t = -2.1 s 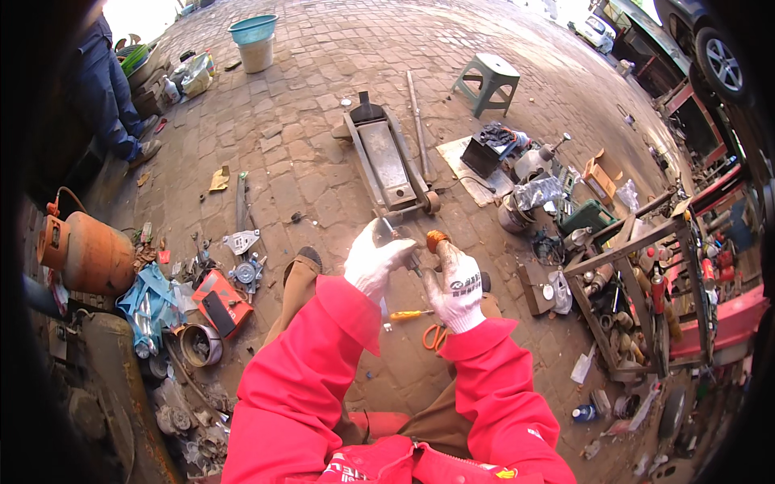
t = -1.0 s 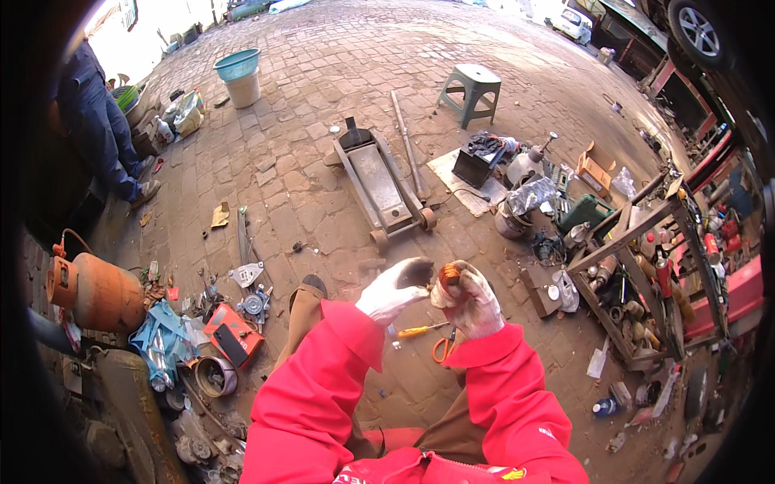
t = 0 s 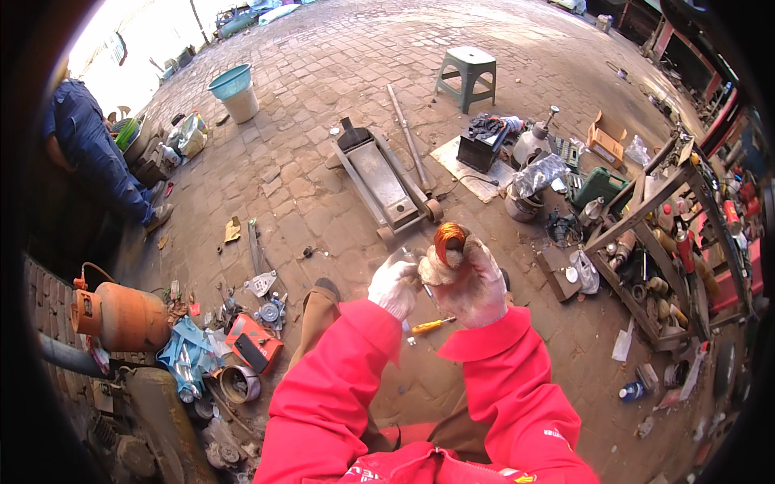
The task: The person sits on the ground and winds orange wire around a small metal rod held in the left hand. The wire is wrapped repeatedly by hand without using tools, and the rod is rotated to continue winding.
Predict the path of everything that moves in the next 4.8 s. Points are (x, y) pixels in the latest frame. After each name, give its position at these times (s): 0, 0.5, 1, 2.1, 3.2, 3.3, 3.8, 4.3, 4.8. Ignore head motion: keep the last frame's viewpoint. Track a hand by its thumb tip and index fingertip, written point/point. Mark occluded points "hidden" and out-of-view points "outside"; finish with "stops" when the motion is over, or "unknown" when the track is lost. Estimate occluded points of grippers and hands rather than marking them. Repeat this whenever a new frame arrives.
orange copper wire coil: (449, 238) (550, 184) (470, 225) (462, 228) (425, 276) (432, 271) (450, 255) (466, 249) (482, 262)
small metal rotor rod: (419, 276) hidden hidden (417, 290) (418, 290) (422, 290) (431, 287) (438, 284) hidden
left hand: (410, 268)/(411, 251) (441, 257)/(449, 237) (394, 248)/(401, 241) (419, 272)/(419, 249) (399, 257)/(402, 252) (411, 267)/(416, 261) (435, 283)/(441, 275) (443, 303)/(429, 272) (448, 321)/(449, 299)
right hand: (479, 234)/(456, 246) (555, 226)/(549, 186) (461, 265)/(472, 228) (454, 268)/(456, 237) (431, 283)/(426, 274) (441, 274)/(435, 264) (459, 264)/(449, 251) (487, 253)/(472, 265) (504, 270)/(487, 286)

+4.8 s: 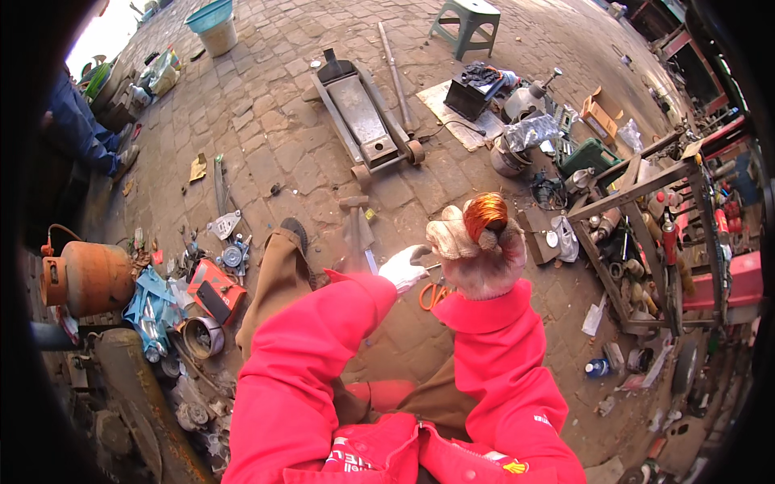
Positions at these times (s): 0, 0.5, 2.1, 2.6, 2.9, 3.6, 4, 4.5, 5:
orange copper wire coil: (486, 212) (539, 166) (539, 165) (472, 163) (405, 201) (442, 164) (409, 176) (474, 153) (443, 216)
left hand: (424, 273)/(426, 249) (400, 271)/(394, 270) (376, 213)/(387, 206) (338, 201)/(356, 187) (310, 184)/(333, 169) (356, 195)/(365, 189) (372, 203)/(378, 201) (388, 209)/(393, 204) (391, 219)/(400, 216)
right hand: (510, 224)/(488, 241) (556, 196)/(543, 171) (587, 196)/(563, 208) (459, 188)/(481, 159) (407, 216)/(406, 195) (461, 201)/(440, 177) (398, 221)/(417, 171) (496, 210)/(482, 156) (464, 223)/(439, 207)

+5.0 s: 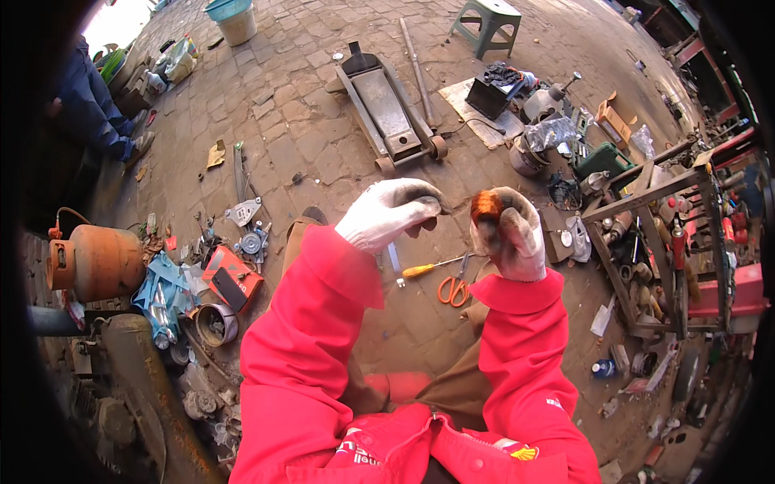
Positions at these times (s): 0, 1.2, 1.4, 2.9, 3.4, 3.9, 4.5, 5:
orange copper wire coil: (486, 207) (463, 192) (438, 222) (464, 183) (443, 192) (433, 216) (457, 168) (430, 209)
left hand: (433, 207)/(439, 206) (414, 188)/(415, 185) (403, 172)/(408, 167) (425, 212)/(428, 197) (397, 174)/(398, 165) (409, 174)/(409, 168) (428, 206)/(432, 200) (417, 206)/(417, 196)
right hand: (505, 214)/(480, 198) (490, 214)/(463, 187) (450, 229)/(441, 219) (510, 182)/(486, 197) (450, 213)/(447, 188) (444, 235)/(432, 213) (443, 216)/(463, 173) (434, 227)/(430, 211)

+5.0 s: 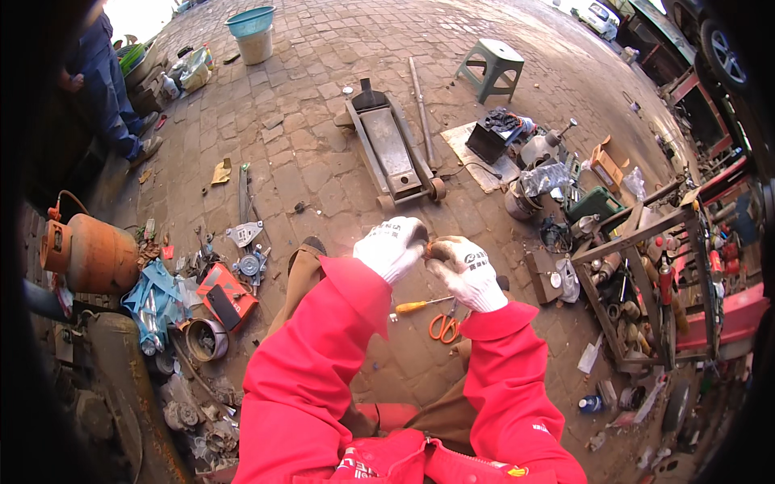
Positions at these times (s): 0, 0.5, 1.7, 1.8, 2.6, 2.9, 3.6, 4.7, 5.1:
orange copper wire coil: (431, 248) (493, 219) (517, 194) (504, 196) (507, 196) (471, 208) (477, 205) (459, 212) (439, 251)
left hand: (420, 245)/(420, 235) (435, 249)/(437, 247) (452, 237)/(455, 232) (450, 234)/(452, 229) (447, 232)/(449, 229) (436, 241)/(441, 235) (435, 241)/(432, 233) (436, 247)/(439, 244) (427, 228)/(428, 221)
right hand: (434, 265)/(431, 250) (504, 252)/(494, 209) (513, 226)/(520, 196) (483, 226)/(511, 200) (509, 242)/(513, 196) (464, 246)/(478, 211) (492, 254)/(477, 206) (447, 258)/(461, 214) (447, 264)/(440, 253)

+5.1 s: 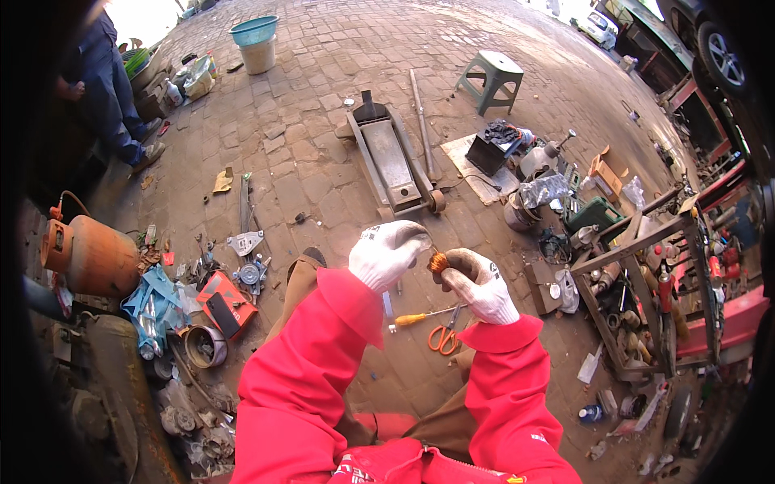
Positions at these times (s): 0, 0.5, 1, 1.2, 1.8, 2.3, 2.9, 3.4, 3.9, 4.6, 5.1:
orange copper wire coil: (437, 263) (451, 229) (440, 243) (434, 253) (441, 255) (440, 260) (441, 254) (436, 280) (441, 274) (490, 250) (480, 255)
left hand: (425, 240)/(426, 233) (433, 256)/(436, 251) (431, 257)/(428, 253) (418, 244)/(416, 237) (427, 249)/(432, 235) (428, 251)/(430, 245) (437, 243)/(445, 238) (432, 271)/(443, 257) (418, 251)/(430, 240) (400, 294)/(387, 286) (398, 292)/(395, 293)
right hand: (445, 275)/(438, 264) (449, 264)/(454, 231) (439, 263)/(442, 242) (435, 269)/(435, 249) (445, 266)/(437, 255) (447, 270)/(438, 258) (446, 270)/(438, 255) (444, 301)/(435, 279) (449, 282)/(440, 273) (489, 261)/(488, 252) (481, 262)/(477, 262)

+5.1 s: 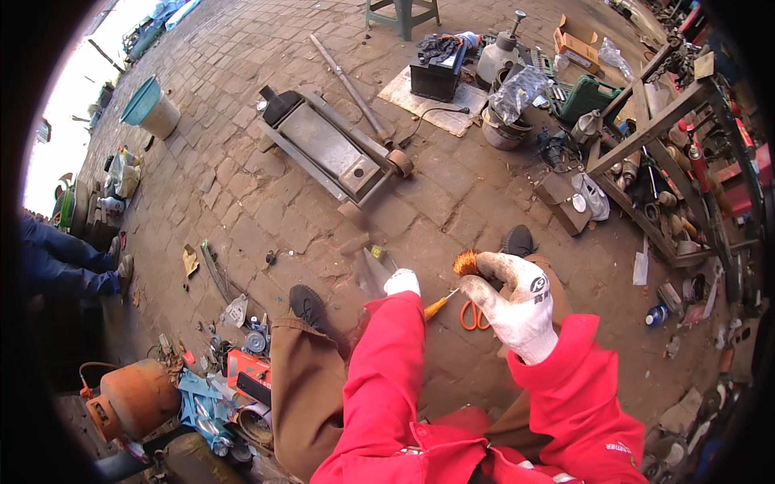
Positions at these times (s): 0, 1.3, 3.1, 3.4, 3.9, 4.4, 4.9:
orange copper wire coil: (466, 264) (523, 212) (530, 226) (436, 306) (418, 321) (406, 319) (375, 286)
small metal rotor rod: hidden (434, 247) (458, 301) (364, 288) (379, 293) (340, 287) (318, 261)
left hand: (408, 279)/(405, 281) (443, 259)/(439, 265) (465, 329)/(460, 320) (412, 361)/(406, 265) (420, 348)/(408, 289) (395, 335)/(382, 278) (353, 288)/(354, 263)
right hand: (470, 282)/(466, 271) (533, 224)/(523, 219) (550, 242)/(529, 221) (453, 320)/(437, 293) (440, 330)/(421, 312) (501, 237)/(471, 228) (423, 303)/(402, 274)

